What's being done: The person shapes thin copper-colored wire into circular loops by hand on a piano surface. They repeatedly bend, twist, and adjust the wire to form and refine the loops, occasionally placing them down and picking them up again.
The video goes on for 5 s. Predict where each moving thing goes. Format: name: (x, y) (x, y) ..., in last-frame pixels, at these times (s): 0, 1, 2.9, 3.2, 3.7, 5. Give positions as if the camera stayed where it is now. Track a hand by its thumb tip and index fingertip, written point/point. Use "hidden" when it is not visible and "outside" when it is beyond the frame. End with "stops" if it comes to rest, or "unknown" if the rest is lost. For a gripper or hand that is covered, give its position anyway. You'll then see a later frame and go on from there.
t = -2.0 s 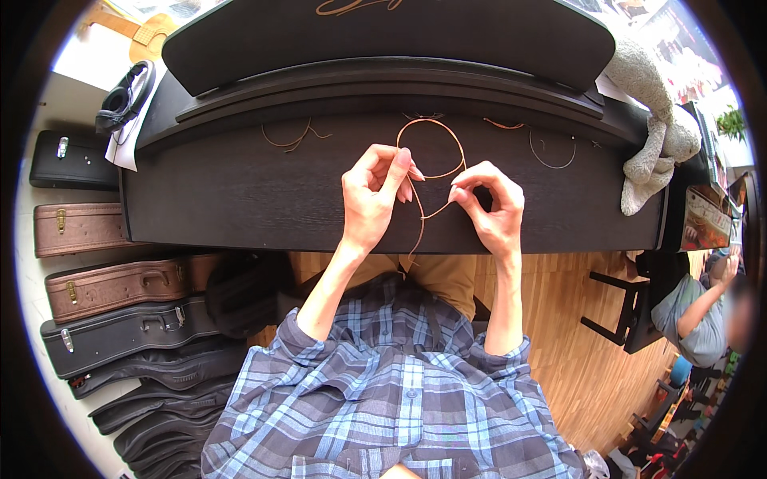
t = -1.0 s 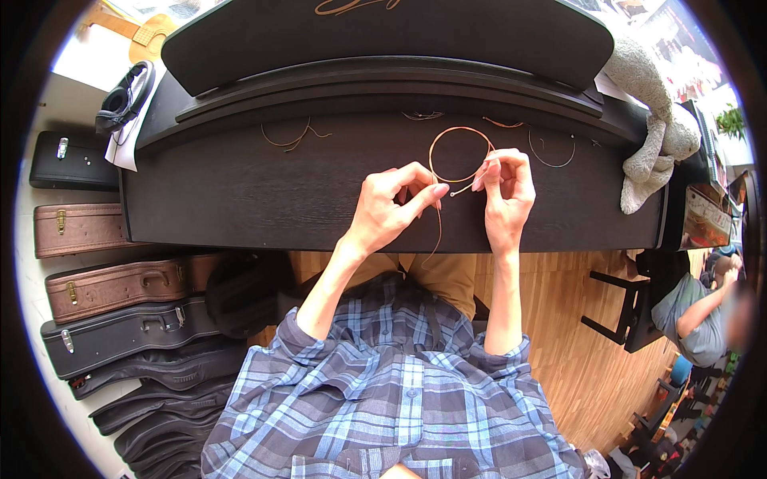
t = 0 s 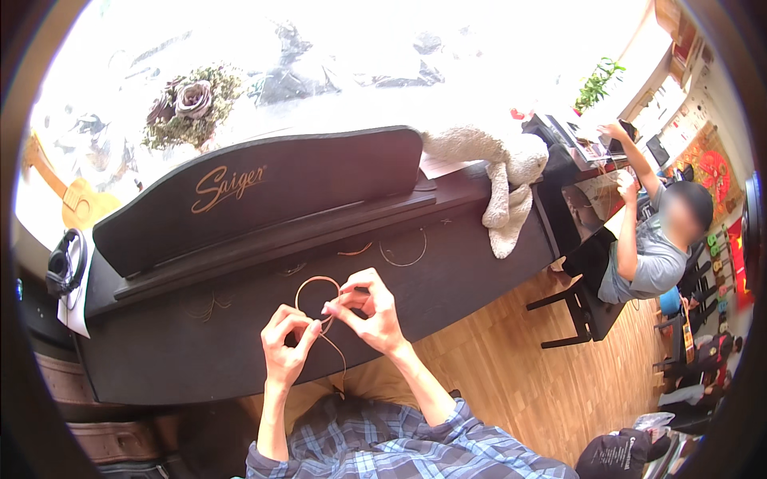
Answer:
looped copper-colored wire: (320, 309) (322, 309) (325, 324) (327, 328) (305, 306) (329, 310)
left hand: (317, 323)/(311, 327) (300, 310)/(310, 304) (292, 309)/(300, 305) (304, 310)/(306, 306) (275, 303)/(278, 301) (305, 313)/(306, 311)
right hand: (331, 309)/(343, 290) (343, 294)/(353, 276) (338, 313)/(337, 287) (336, 335)/(331, 319) (342, 304)/(338, 307) (332, 311)/(337, 268)

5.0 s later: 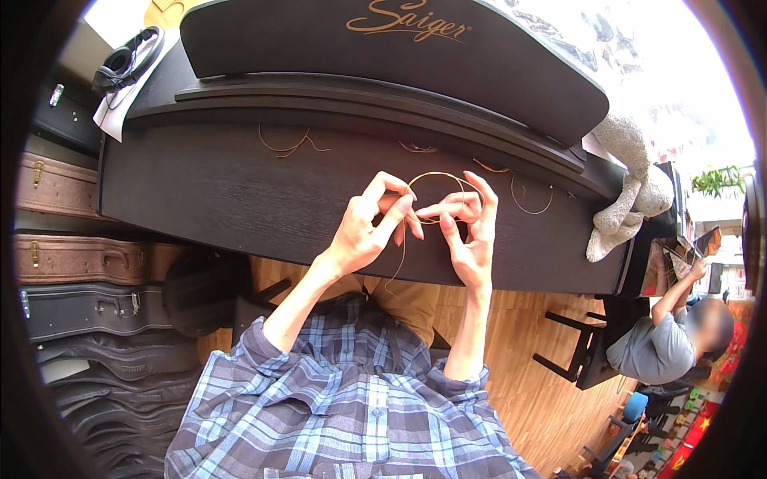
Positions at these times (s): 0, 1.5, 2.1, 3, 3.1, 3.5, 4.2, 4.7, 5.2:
looped copper-colored wire: (434, 211) (408, 180) (441, 205) (434, 215) (436, 215) (446, 213) (438, 216) (441, 231) (448, 216)
left hand: (408, 201)/(408, 199) (367, 169)/(383, 182) (407, 200)/(413, 201) (409, 201)/(411, 202) (411, 203)/(412, 203) (412, 203)/(414, 202) (411, 205)/(409, 201) (420, 224)/(415, 222) (414, 207)/(415, 202)
right hand: (435, 214)/(465, 174) (448, 212)/(450, 201) (446, 203)/(446, 186) (457, 201)/(455, 194) (462, 200)/(460, 194) (472, 199)/(470, 192) (470, 200)/(477, 187) (454, 203)/(456, 196) (473, 199)/(480, 188)

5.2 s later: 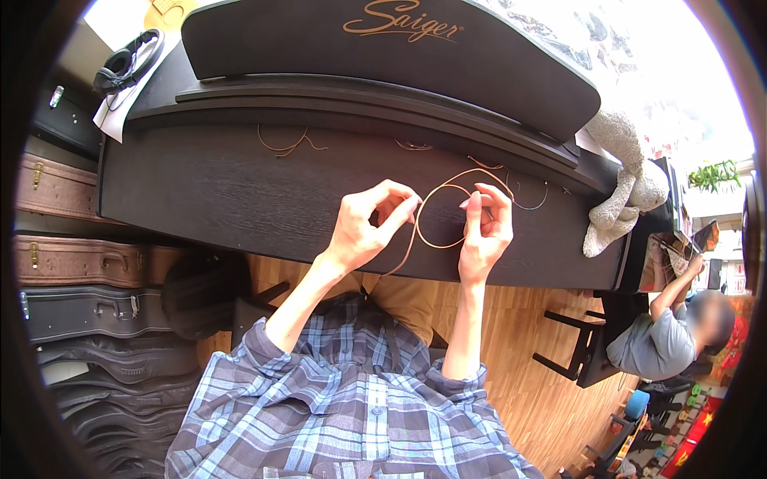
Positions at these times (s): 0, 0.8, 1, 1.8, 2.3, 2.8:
looped copper-colored wire: (445, 213) (443, 213) (443, 213) (435, 202) (435, 232) (428, 235)
left hand: (411, 204)/(412, 200) (414, 216)/(412, 211) (412, 216)/(408, 212) (411, 221)/(406, 215) (418, 230)/(412, 223) (411, 222)/(406, 221)
right hand: (469, 196)/(475, 185) (461, 198)/(467, 188) (460, 196)/(464, 184) (428, 215)/(445, 197) (425, 219)/(431, 205) (444, 208)/(454, 201)

